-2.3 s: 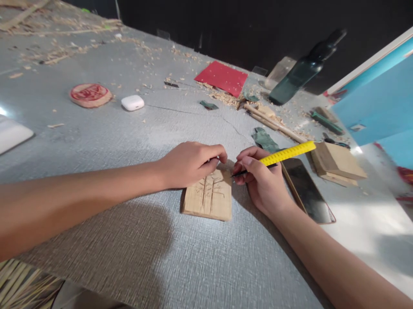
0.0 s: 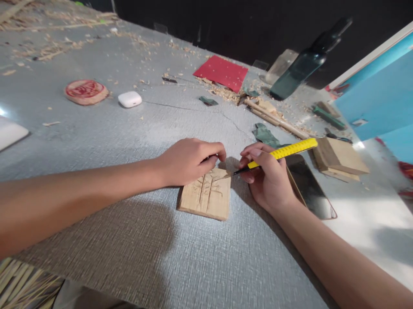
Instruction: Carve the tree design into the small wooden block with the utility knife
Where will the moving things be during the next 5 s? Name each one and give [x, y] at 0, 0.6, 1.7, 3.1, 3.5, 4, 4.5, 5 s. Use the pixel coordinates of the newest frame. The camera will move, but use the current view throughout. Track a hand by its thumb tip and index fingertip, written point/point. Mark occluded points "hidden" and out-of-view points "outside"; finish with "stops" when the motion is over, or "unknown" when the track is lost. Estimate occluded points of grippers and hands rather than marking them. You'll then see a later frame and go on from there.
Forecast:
small wooden block with tree carving: [206, 193] [207, 191] [207, 193] [208, 192] [209, 192] [209, 191] [207, 193] [214, 186]
left hand: [216, 157]/[223, 162] [215, 158]/[222, 163] [215, 158]/[222, 164] [215, 158]/[222, 164] [214, 158]/[222, 164] [215, 158]/[222, 164] [215, 158]/[222, 164] [236, 192]/[234, 161]

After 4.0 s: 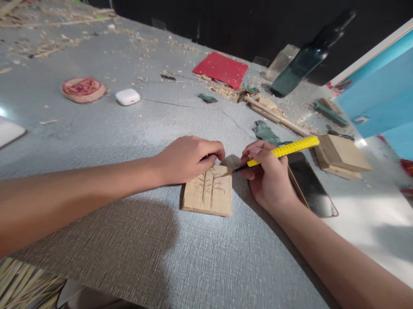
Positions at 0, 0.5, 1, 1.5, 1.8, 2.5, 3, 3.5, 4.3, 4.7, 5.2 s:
yellow utility knife: [274, 154] [272, 154] [277, 153] [283, 154] [281, 151] [280, 153] [280, 153] [281, 152] [283, 151] [281, 151] [279, 152]
small wooden block with tree carving: [208, 190] [206, 191] [213, 184] [217, 189] stops
left hand: [214, 156]/[221, 162] [215, 156]/[222, 162] [236, 190]/[234, 159] [231, 219]/[239, 156] [232, 218]/[239, 161] [232, 218]/[238, 160] [233, 218]/[238, 163] [233, 217]/[237, 163] stops
right hand: [247, 147]/[250, 155] [244, 148]/[245, 154] [250, 146]/[252, 153] [259, 148]/[259, 152] [252, 146]/[252, 152] [252, 149]/[253, 154] [255, 147]/[256, 154] [257, 147]/[257, 154] [254, 146]/[254, 152] [258, 145]/[260, 151] [252, 148]/[253, 154]

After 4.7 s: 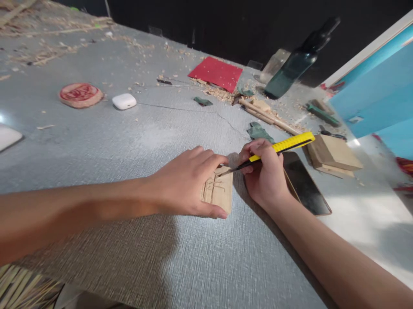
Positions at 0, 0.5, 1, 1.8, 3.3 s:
right hand: [250, 146]/[252, 151] [244, 149]/[245, 155] [242, 150]/[244, 157] [247, 148]/[249, 156] [244, 146]/[241, 150]

